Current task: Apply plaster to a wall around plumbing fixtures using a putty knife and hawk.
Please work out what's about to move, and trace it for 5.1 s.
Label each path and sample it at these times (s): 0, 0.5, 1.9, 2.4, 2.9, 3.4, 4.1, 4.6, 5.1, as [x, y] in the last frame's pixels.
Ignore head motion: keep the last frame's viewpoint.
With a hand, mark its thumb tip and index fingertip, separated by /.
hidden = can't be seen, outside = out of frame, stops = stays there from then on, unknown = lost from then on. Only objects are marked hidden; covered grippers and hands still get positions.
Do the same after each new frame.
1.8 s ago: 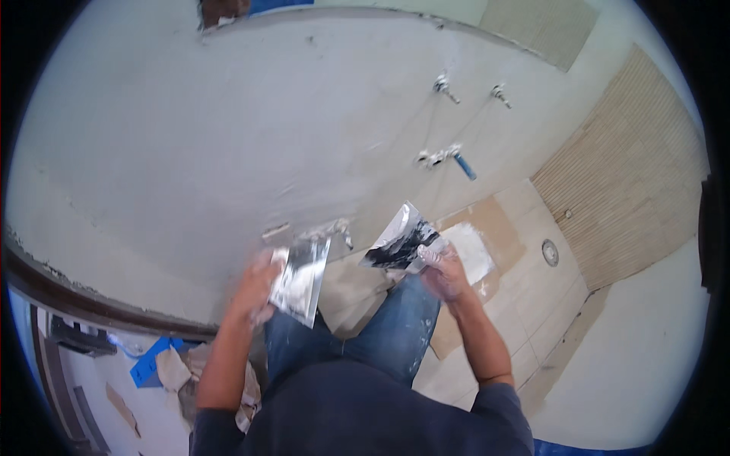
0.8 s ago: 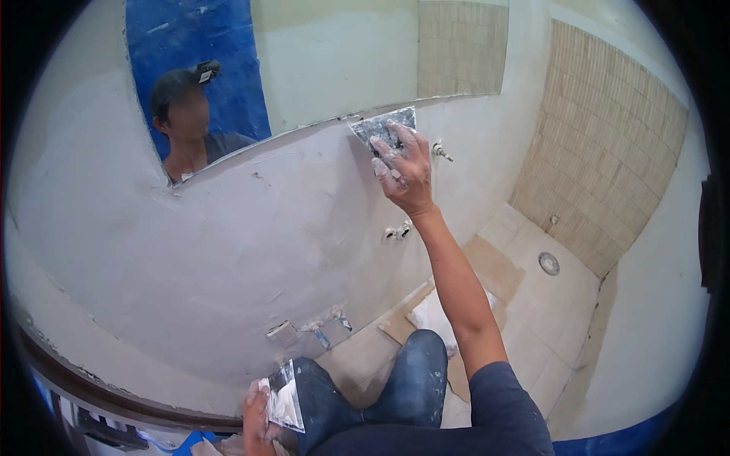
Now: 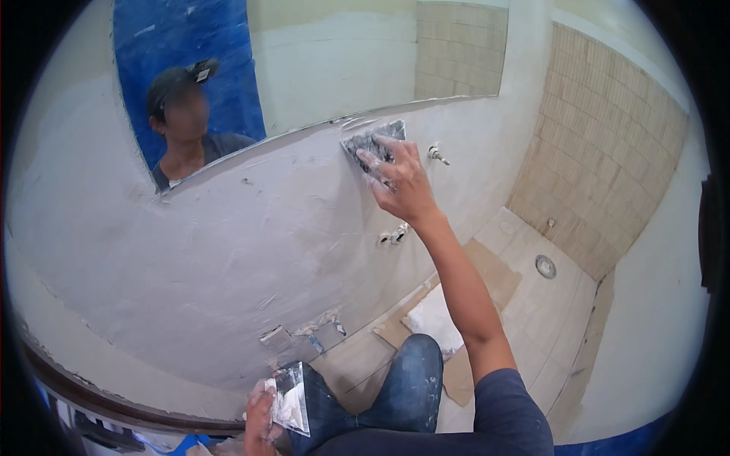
dark plaster-smeared steel putty blade: [375, 145] [388, 131] [397, 161] [387, 182] [382, 168] [390, 169] [378, 157] [384, 173] [332, 213]
shiny steel blade loaded with plaster: [290, 399] [288, 402] [291, 404] [294, 402] [299, 405] [304, 404] [302, 408] stops
left hand: [272, 387]/[276, 379] [271, 391]/[276, 383] [273, 390]/[280, 378] [278, 389]/[284, 375] [281, 387]/[290, 382] [287, 386]/[295, 382] [282, 387]/[292, 384] stops
right hand: [375, 174]/[365, 150] [386, 158]/[375, 136] [412, 176]/[401, 158] [398, 177]/[394, 171] [381, 156]/[377, 156] [400, 157]/[393, 157] [373, 147]/[371, 154] [396, 158]/[387, 160] [335, 219]/[340, 201]

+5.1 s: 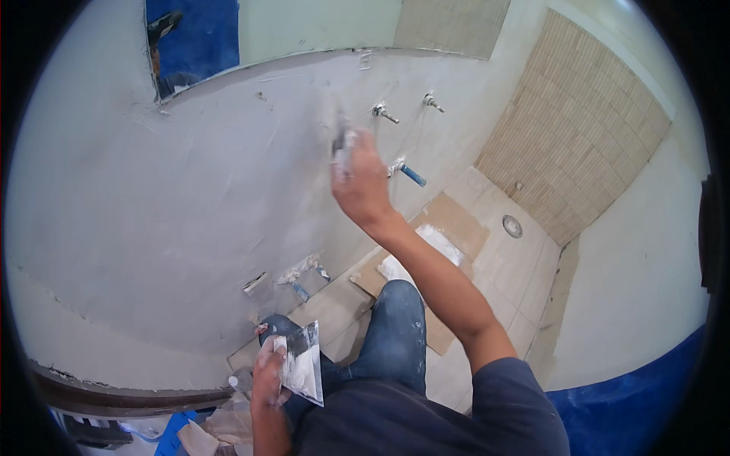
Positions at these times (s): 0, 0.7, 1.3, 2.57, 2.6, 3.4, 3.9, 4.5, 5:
dark plaster-smeared steel putty blade: [343, 142] [379, 80] [390, 92] [400, 94] [401, 95] [404, 85] [408, 84] [410, 181] [380, 241]
shiny steel blade loaded with plaster: [302, 364] [293, 363] [293, 361] [294, 364] [294, 364] [305, 362] [300, 362] [306, 323] [290, 297]
left hand: [280, 342]/[289, 336] [277, 348]/[281, 333] [275, 348]/[279, 335] [272, 349]/[277, 344] [272, 349]/[277, 344] [286, 346]/[293, 338] [280, 349]/[286, 342] [283, 315]/[289, 303] [271, 295]/[273, 283]
right hand: [347, 149]/[352, 131] [369, 88]/[380, 82] [376, 102]/[382, 99] [412, 106]/[396, 90] [412, 108]/[396, 92] [421, 100]/[401, 81] [424, 99]/[406, 82] [419, 213]/[420, 192] [394, 249]/[383, 229]

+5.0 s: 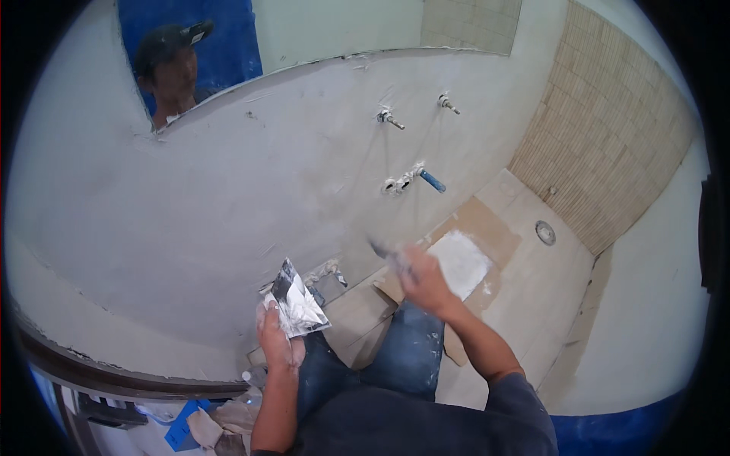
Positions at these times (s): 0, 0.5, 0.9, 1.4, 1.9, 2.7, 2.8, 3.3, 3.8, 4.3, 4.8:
dark plaster-smeared steel putty blade: [386, 253] [374, 101] [358, 115] [358, 96] [331, 124] [360, 299] [376, 287] [371, 310] [361, 288] [422, 91] [396, 73]
shiny steel blade loaded with plaster: [295, 303] [289, 332] [280, 337] [281, 338] [279, 343] [330, 340] [327, 338] [324, 323] [291, 315] [294, 334] [290, 341]
left hand: [277, 300]/[280, 289] [268, 326]/[273, 315] [261, 332]/[265, 322] [263, 333]/[266, 322] [262, 336]/[268, 325] [310, 318]/[315, 314] [306, 318]/[311, 314] [303, 299]/[309, 291] [272, 299]/[272, 288] [274, 319]/[279, 312] [269, 327]/[273, 321]
right hand: [400, 261]/[388, 241] [388, 95]/[386, 95] [367, 109]/[369, 106] [366, 98]/[367, 99] [346, 119]/[349, 115] [385, 296]/[367, 291] [407, 284]/[380, 284] [396, 313]/[371, 317] [397, 288]/[370, 287] [439, 106]/[429, 85] [410, 88]/[387, 72]

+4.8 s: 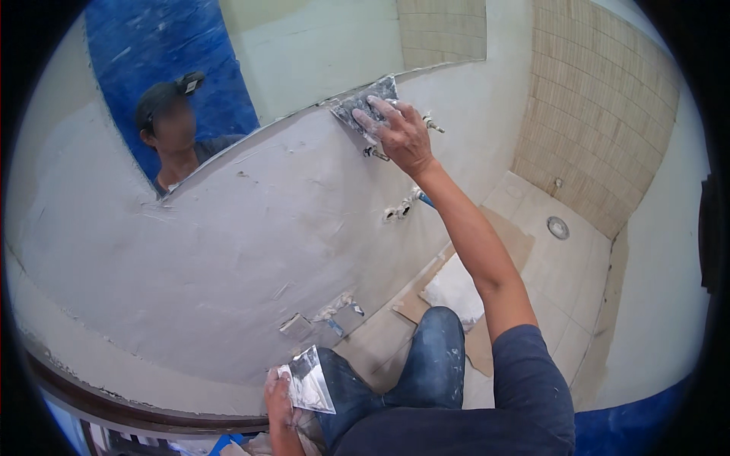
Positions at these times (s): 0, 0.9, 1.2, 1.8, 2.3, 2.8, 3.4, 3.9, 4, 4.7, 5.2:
dark plaster-smeared steel putty blade: [368, 107] [375, 119] [380, 109] [371, 110] [377, 118] [405, 135] [396, 125] [373, 119] [372, 118] [401, 125] [397, 137]
right hand: [386, 119]/[359, 109] [396, 128]/[368, 118] [401, 124]/[372, 112] [389, 122]/[362, 109] [401, 125]/[367, 121] [425, 145]/[397, 139] [404, 122]/[403, 115] [380, 112]/[386, 98] [381, 108]/[388, 95] [406, 119]/[409, 109] [397, 133]/[401, 124]

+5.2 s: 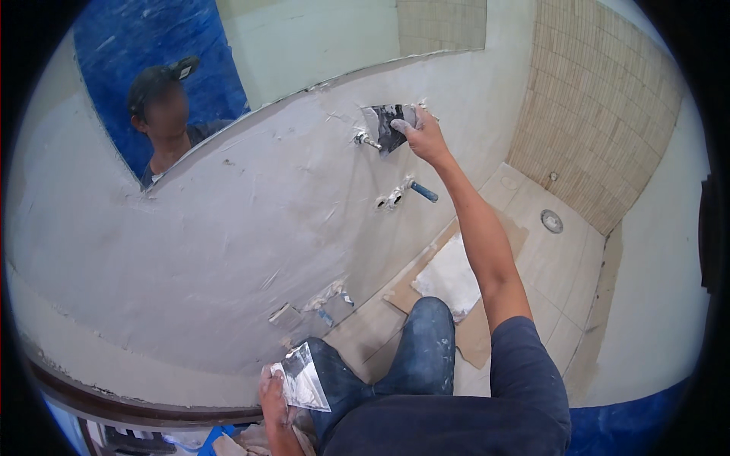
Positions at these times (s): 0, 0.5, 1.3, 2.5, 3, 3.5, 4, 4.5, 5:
dark plaster-smeared steel putty blade: [391, 124] [373, 112] [354, 110] [356, 297] [361, 301] [354, 322] [350, 292] [376, 135] [367, 123]
shiny steel blade loaded with plaster: [302, 380] [302, 378] [305, 376] [319, 318] [309, 323] [321, 328] [296, 337] [307, 354] [312, 355]
left hand: [278, 369]/[281, 364] [278, 368]/[282, 361] [282, 366]/[286, 358] [291, 324]/[288, 314] [280, 312]/[285, 299] [295, 312]/[297, 300] [274, 322]/[277, 310] [287, 337]/[291, 331] [292, 339]/[296, 335]
right hand: [392, 121]/[396, 111] [383, 104]/[391, 96] [367, 97]/[369, 83] [363, 306]/[372, 285] [388, 305]/[357, 306] [380, 330]/[348, 339] [394, 292]/[358, 297] [395, 125]/[390, 123] [375, 106]/[367, 112]

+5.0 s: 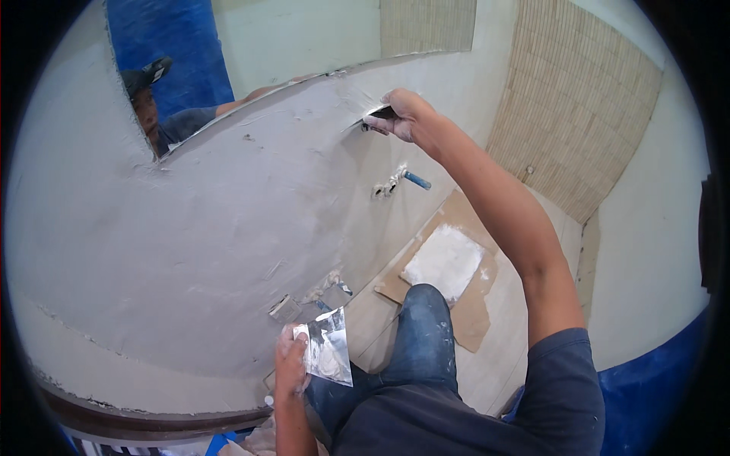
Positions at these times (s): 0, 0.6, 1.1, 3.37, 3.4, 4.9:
dark plaster-smeared steel putty blade: [374, 114] [364, 131] [381, 113] [375, 125] [376, 124] [359, 90]
right hand: [383, 98]/[375, 103] [357, 132]/[359, 132] [390, 101]/[382, 101] [388, 118]/[378, 115] [387, 119]/[377, 115] [350, 100]/[357, 98]

